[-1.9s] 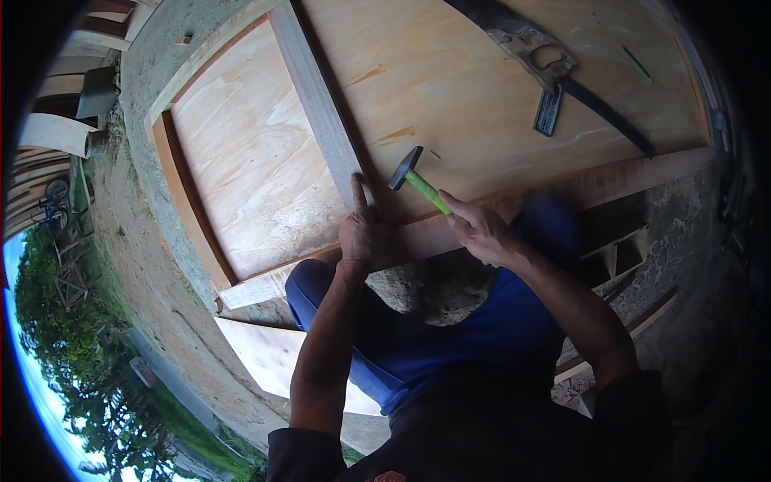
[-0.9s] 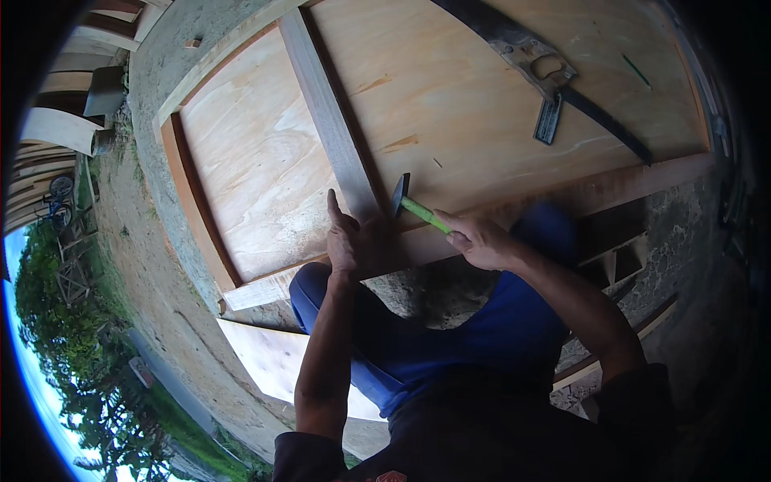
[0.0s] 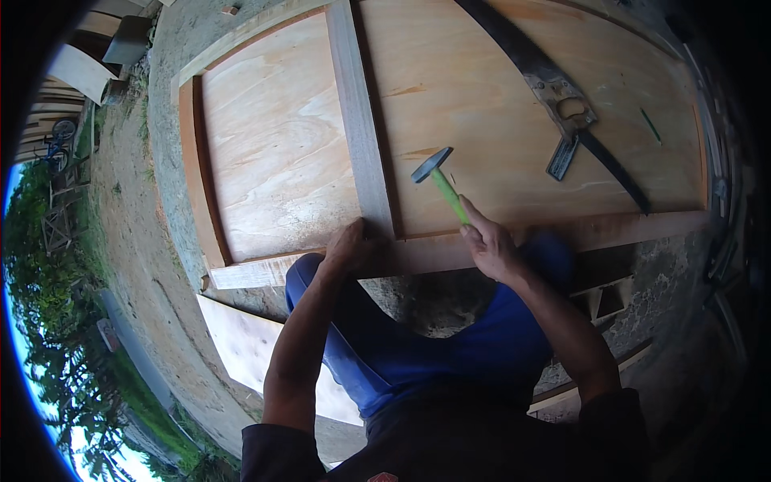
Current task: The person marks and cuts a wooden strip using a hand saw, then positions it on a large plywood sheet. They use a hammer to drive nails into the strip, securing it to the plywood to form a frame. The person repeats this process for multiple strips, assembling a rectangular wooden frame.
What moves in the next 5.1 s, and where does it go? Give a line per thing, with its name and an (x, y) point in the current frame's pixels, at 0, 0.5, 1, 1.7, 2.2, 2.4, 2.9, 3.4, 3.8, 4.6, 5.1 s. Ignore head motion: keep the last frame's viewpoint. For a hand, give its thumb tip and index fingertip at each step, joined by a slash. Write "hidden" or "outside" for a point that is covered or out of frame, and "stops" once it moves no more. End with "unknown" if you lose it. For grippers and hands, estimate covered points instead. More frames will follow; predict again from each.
hammer with green handle: (447, 190) (481, 144) (430, 238) (389, 164) (334, 167) (329, 176) (344, 181) (350, 193) (349, 214) (345, 218) (324, 196)
small metal nail: hidden hidden hidden hidden (333, 227) (327, 232) (331, 231) (357, 234) hidden hidden hidden
left hand: (383, 240)/(364, 233) (382, 240)/(363, 234) (383, 239)/(365, 234) (347, 200)/(370, 202) (343, 215)/(353, 206) (352, 227)/(347, 214) (342, 222)/(343, 220) (365, 229)/(350, 226) (374, 228)/(356, 227) (376, 226)/(362, 229) (376, 226)/(365, 229)
right hand: (468, 236)/(461, 198) (491, 192)/(494, 159) (457, 245)/(451, 213) (401, 221)/(391, 205) (351, 214)/(355, 209) (348, 220)/(354, 216) (350, 219)/(353, 221) (383, 225)/(364, 204) (388, 219)/(360, 200) (371, 214)/(352, 206) (361, 200)/(339, 183)

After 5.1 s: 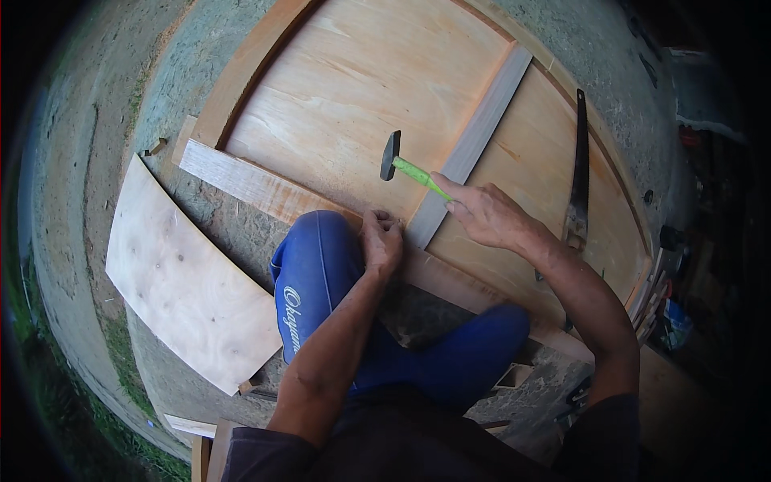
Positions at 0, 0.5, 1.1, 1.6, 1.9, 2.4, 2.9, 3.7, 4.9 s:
hammer with green handle: (418, 175) (416, 191) (414, 180) (421, 219) (424, 221) (459, 134) (417, 221) (421, 245) (455, 296)
left hand: (399, 222)/(383, 216) (403, 223)/(391, 220) (290, 157)/(267, 133) (303, 167)/(292, 139) (303, 166)/(293, 138) (297, 170)/(289, 142) unknown
right hand: (456, 209)/(438, 177) (458, 214)/(437, 185) (458, 209)/(440, 177) (461, 250)/(444, 220) (462, 248)/(446, 219) (472, 205)/(467, 166) (455, 251)/(442, 219) (441, 267)/(435, 237) (473, 352)/(475, 345)

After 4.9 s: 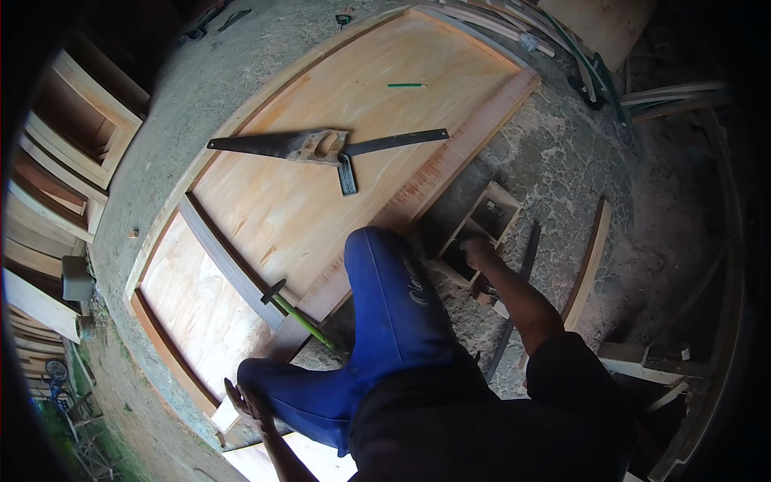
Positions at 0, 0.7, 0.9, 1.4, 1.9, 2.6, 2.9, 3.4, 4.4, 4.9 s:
small metal nail: hidden hidden hidden (470, 236) hidden hidden hidden (449, 232) hidden hidden
left hand: (238, 385)/(224, 380) (247, 386)/(234, 381) (247, 384)/(235, 378) (258, 368)/(235, 358) (311, 338)/(295, 316) (323, 363)/(304, 340) (327, 360)/(309, 337) (356, 337)/(350, 321) (355, 338)/(354, 323) (250, 378)/(264, 364)
right hand: (468, 253)/(461, 248) (462, 254)/(458, 249) (465, 249)/(462, 247) (478, 238)/(476, 237) (481, 234)/(480, 232) (459, 257)/(461, 254) (463, 247)/(464, 250) (457, 236)/(459, 241) (462, 240)/(460, 235) (289, 351)/(271, 345)

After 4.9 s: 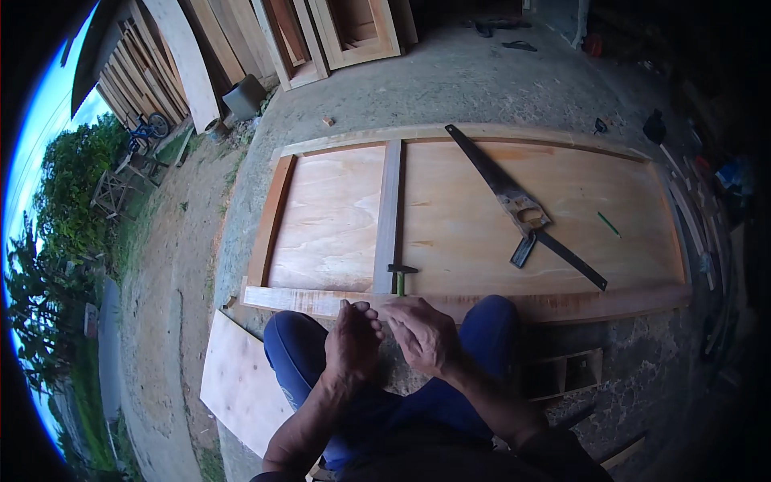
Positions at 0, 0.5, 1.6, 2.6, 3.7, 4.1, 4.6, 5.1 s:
hammer with green handle: (401, 286) (421, 297) (308, 207) (205, 177) (320, 78) (357, 112) (356, 139) (367, 147)
small metal nail: hidden hidden hidden hidden hidden (400, 131) (394, 167) (399, 163)
left hand: (344, 302)/(367, 305) (328, 256)/(342, 258) (119, 267)/(126, 268) (196, 54)/(196, 54) (393, 33)/(391, 35) (400, 126)/(403, 128) (393, 166)/(395, 170) (397, 162)/(400, 167)
right hand: (401, 318)/(395, 301) (410, 320)/(430, 290) (313, 220)/(334, 217) (197, 180)/(195, 190) (317, 67)/(315, 70) (359, 95)/(359, 103) (361, 124)/(361, 131) (368, 130)/(368, 139)

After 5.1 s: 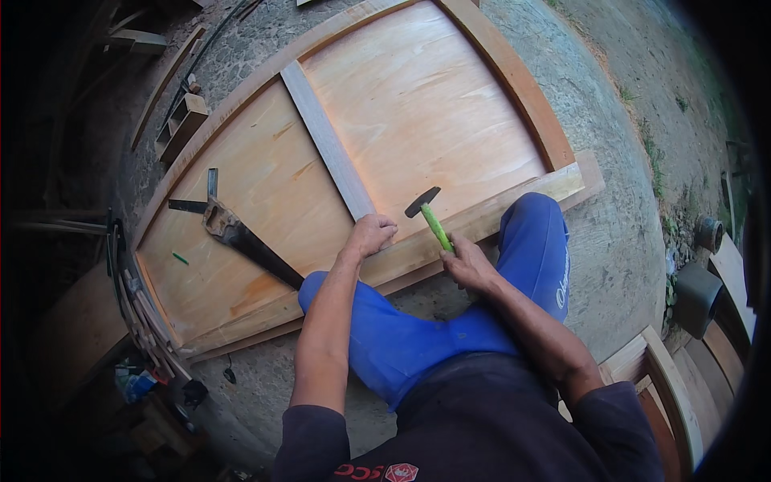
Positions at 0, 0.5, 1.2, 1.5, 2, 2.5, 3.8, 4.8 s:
hammer with green handle: (435, 225) (423, 227) (430, 210) (424, 225) (423, 222) (421, 224) (423, 182) (417, 210)
left hand: (394, 230)/(393, 229) (394, 231)/(391, 231) (393, 232)/(391, 231) (393, 232)/(393, 230) (392, 232)/(392, 230) (394, 233)/(392, 232) (394, 233)/(348, 227) (391, 250)/(362, 240)
right hand: (442, 253)/(446, 244) (435, 251)/(434, 236) (441, 238)/(438, 211) (439, 247)/(434, 222) (438, 243)/(433, 218) (438, 241)/(433, 215) (444, 218)/(436, 201) (442, 215)/(436, 191)

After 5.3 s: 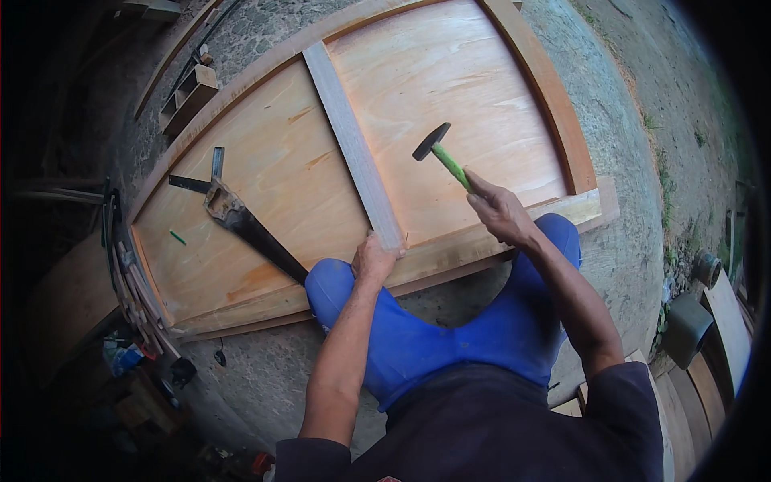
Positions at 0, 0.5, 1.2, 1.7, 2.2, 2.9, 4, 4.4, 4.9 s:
hammer with green handle: (449, 164) (439, 228) (437, 211) (440, 236) (459, 174) (382, 204) (346, 213) (360, 217) (360, 227)
left hand: (402, 252)/(379, 239) (406, 248)/(381, 235) (405, 250)/(384, 235) (406, 249)/(383, 235) (408, 251)/(386, 238) (382, 221)/(403, 226) (378, 236)/(382, 238) (387, 235)/(396, 237) (392, 233)/(402, 235)
right hand: (468, 206)/(466, 180) (467, 232)/(460, 204) (465, 221)/(458, 195) (467, 237)/(457, 213) (467, 224)/(465, 199) (395, 252)/(397, 247) (373, 239)/(371, 228) (398, 241)/(388, 233) (396, 230)/(366, 215)

